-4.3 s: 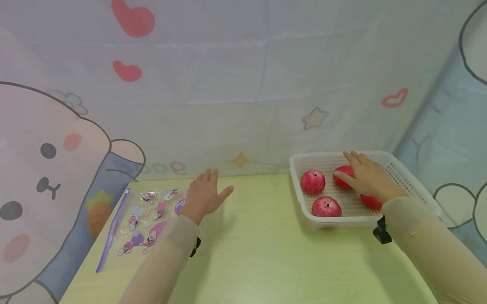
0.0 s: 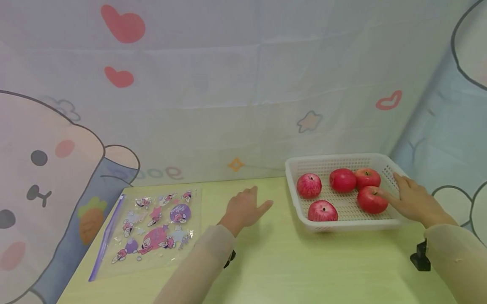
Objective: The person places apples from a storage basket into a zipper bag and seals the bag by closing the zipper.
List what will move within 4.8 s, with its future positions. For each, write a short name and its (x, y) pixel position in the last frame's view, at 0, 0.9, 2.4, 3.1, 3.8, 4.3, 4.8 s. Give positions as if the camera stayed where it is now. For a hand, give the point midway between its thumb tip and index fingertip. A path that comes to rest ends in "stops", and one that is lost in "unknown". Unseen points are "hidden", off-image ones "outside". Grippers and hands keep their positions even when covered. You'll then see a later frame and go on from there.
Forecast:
left hand: (261, 191) (270, 195) (287, 196) (294, 198) (295, 201) (297, 205) (297, 205)
right hand: (375, 181) (387, 183) (401, 188) unknown

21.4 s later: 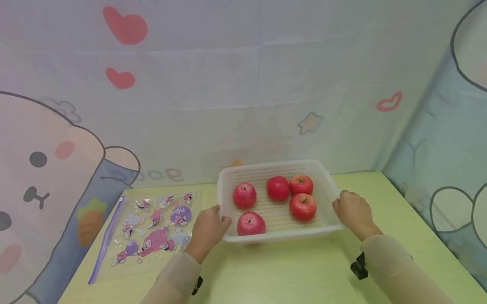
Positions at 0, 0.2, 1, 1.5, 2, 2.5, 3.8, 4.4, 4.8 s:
right hand: (333, 201) (333, 201) (329, 197) (324, 187) (325, 187) (326, 186) (328, 191) stops

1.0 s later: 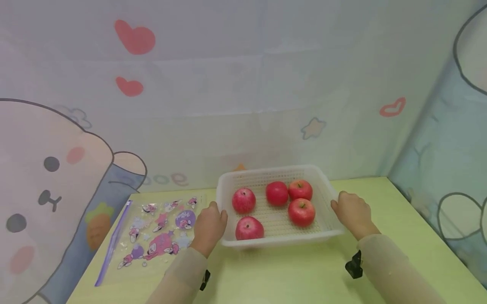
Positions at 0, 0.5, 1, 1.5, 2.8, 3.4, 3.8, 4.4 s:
white plastic basket of apples: (281, 204) (280, 204) (280, 204) (280, 204) (280, 208) (281, 212) stops
right hand: (330, 203) (325, 192) (326, 192) (327, 191) (329, 196) (330, 198) stops

